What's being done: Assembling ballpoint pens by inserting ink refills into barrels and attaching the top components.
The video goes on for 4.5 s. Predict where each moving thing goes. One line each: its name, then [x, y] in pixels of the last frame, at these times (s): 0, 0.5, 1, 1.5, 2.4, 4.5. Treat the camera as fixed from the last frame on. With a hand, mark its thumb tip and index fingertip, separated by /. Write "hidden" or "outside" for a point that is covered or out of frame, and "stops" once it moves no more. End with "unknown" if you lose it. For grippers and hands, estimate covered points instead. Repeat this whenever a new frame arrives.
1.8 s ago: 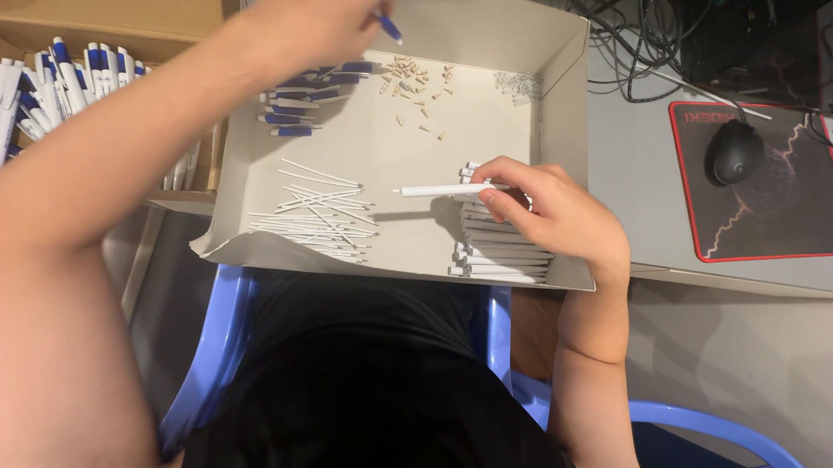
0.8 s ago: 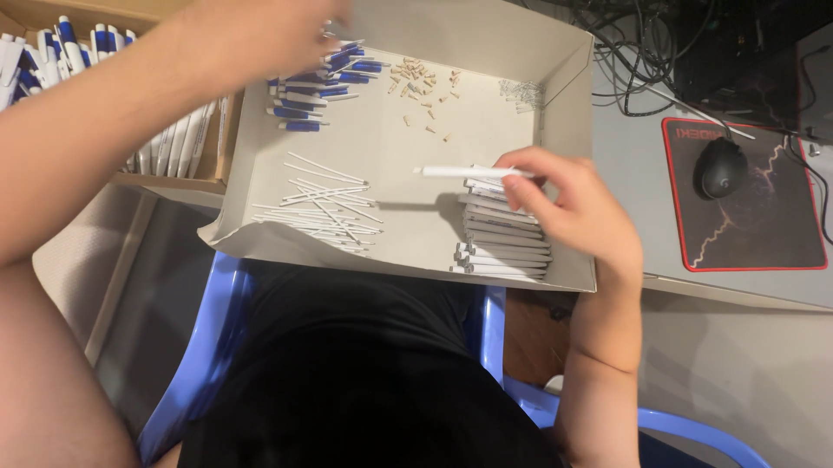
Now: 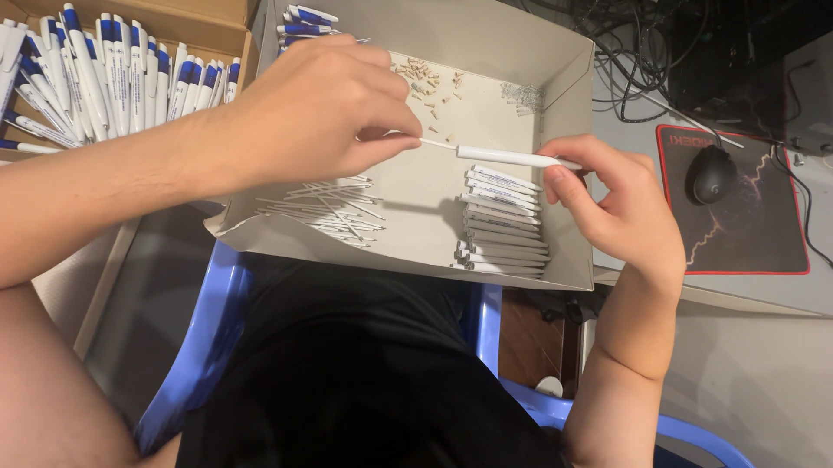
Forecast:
white pen barrel: [517, 159] [540, 160] [585, 134] [517, 230] hidden hidden
thin white ink refill: [439, 144] [441, 139] [426, 129] [411, 126] [425, 167] hidden
left hand: [417, 139]/[401, 143] [394, 130]/[377, 138] [364, 112]/[353, 128] [349, 111]/[344, 128] [368, 159]/[357, 162] unknown
right hand: [552, 167]/[537, 164] [569, 170]/[558, 172] [612, 147]/[600, 149] [536, 232]/[524, 227] [485, 173]/[492, 178] [499, 159]/[498, 165]

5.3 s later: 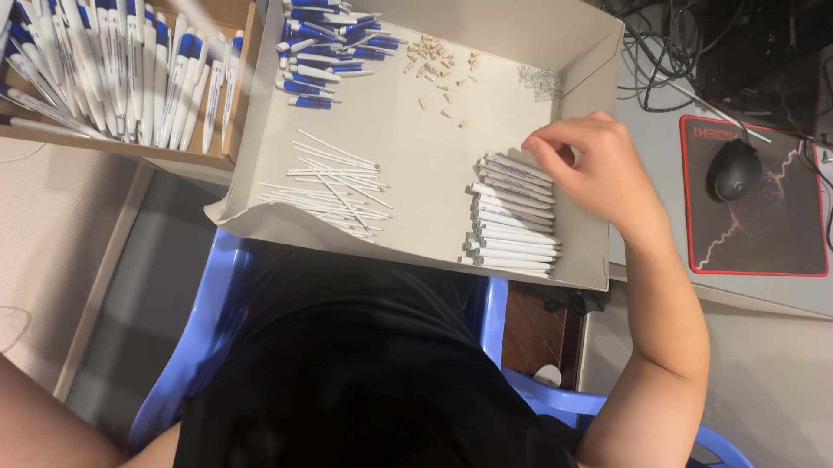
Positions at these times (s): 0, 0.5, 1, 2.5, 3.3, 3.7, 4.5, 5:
blue pen top with clip: hidden [406, 149] [411, 162] [412, 161] [412, 169] stops
right hand: [531, 140]/[523, 149] [506, 191]/[488, 150] [500, 177]/[483, 184] [501, 185]/[491, 175] [502, 180]/[482, 192] [493, 195]/[481, 181] [500, 185]/[475, 193] [494, 191]/[475, 186]

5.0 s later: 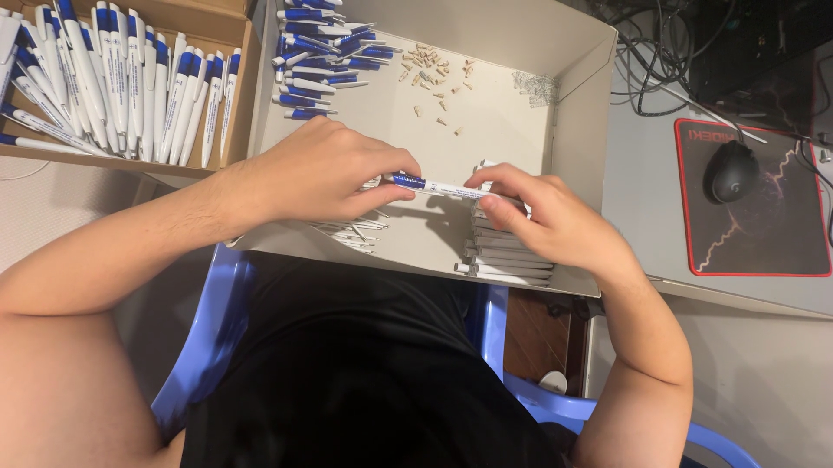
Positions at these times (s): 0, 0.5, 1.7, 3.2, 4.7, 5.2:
white pen barrel: [475, 194] [476, 195] [478, 194] [513, 165] [518, 186] [518, 186]
blue pen top with clip: [407, 181] [408, 182] [413, 190] [400, 117] hidden hidden
left hand: [410, 191]/[414, 181] [409, 193]/[414, 183] [408, 185]/[403, 195] [385, 115]/[407, 121] unknown
right hand: [488, 197]/[469, 192] [487, 201]/[469, 191] [486, 198]/[471, 188] [515, 175]/[510, 171] [525, 194]/[508, 187] [524, 194]/[507, 189]

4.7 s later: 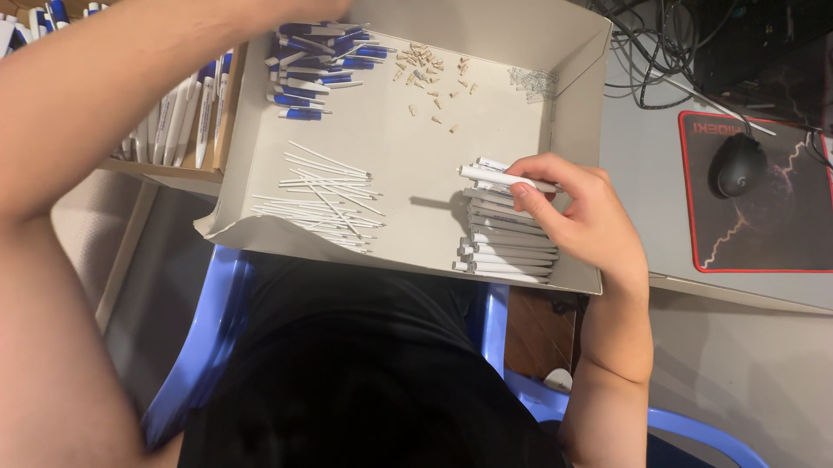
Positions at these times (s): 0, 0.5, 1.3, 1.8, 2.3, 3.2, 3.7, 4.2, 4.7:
white pen barrel: [512, 181] [511, 181] [509, 178] [513, 173] [515, 169] [502, 159] [551, 62] [503, 185] [514, 227]
thin white ink refill: hidden hidden hidden [452, 148] [406, 125] [416, 145] [340, 164] hidden hidden
right hand: [518, 189]/[501, 182] [518, 189]/[500, 184] [513, 185]/[507, 184] [520, 180]/[511, 178] [522, 179]/[514, 177] [500, 165]/[487, 164] [571, 63]/[573, 60] [513, 191]/[512, 187] [517, 240]/[520, 230]

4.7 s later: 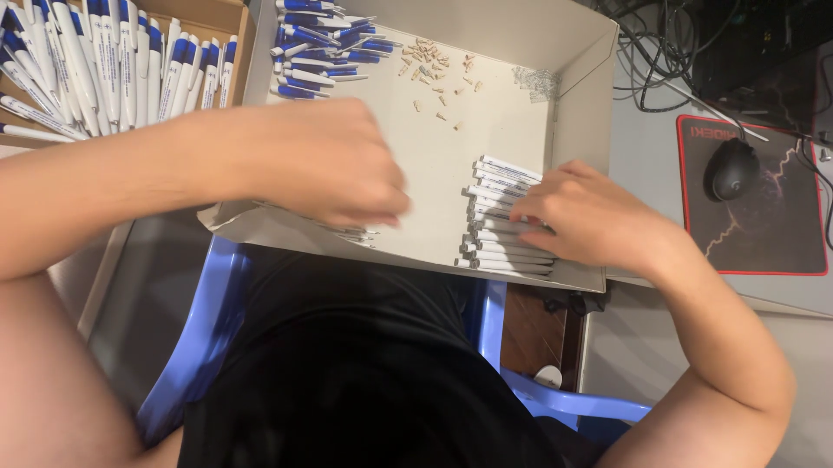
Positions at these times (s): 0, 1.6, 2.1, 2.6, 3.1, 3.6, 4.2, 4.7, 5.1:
white and blue ballpoint pen: hidden hidden hidden hidden [452, 137] [461, 157] [465, 163] [463, 156] [464, 154]
right hand: [521, 239]/[523, 229] [514, 128]/[526, 153] [504, 152]/[503, 165] [524, 123]/[514, 130] [493, 151]/[480, 145] [490, 154]/[486, 173] [493, 164]/[491, 185] [487, 168]/[486, 176] [492, 159]/[483, 177]

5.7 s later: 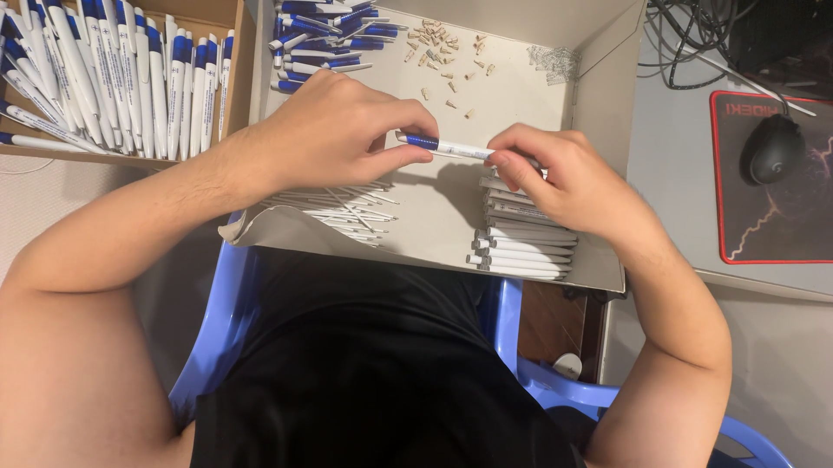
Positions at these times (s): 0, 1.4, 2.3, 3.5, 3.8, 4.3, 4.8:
white and blue ballpoint pen: [470, 152] [472, 152] [472, 152] [479, 142] stops
left hand: [426, 154]/[428, 142] [426, 156]/[431, 144] [426, 153]/[428, 147] [431, 133]/[422, 137] [427, 136]/[433, 134] [419, 108]/[391, 161] [432, 141]/[440, 128]
right hand: [497, 156]/[494, 167] [490, 166]/[492, 160] [491, 165]/[492, 159] [498, 157]/[501, 148] stops

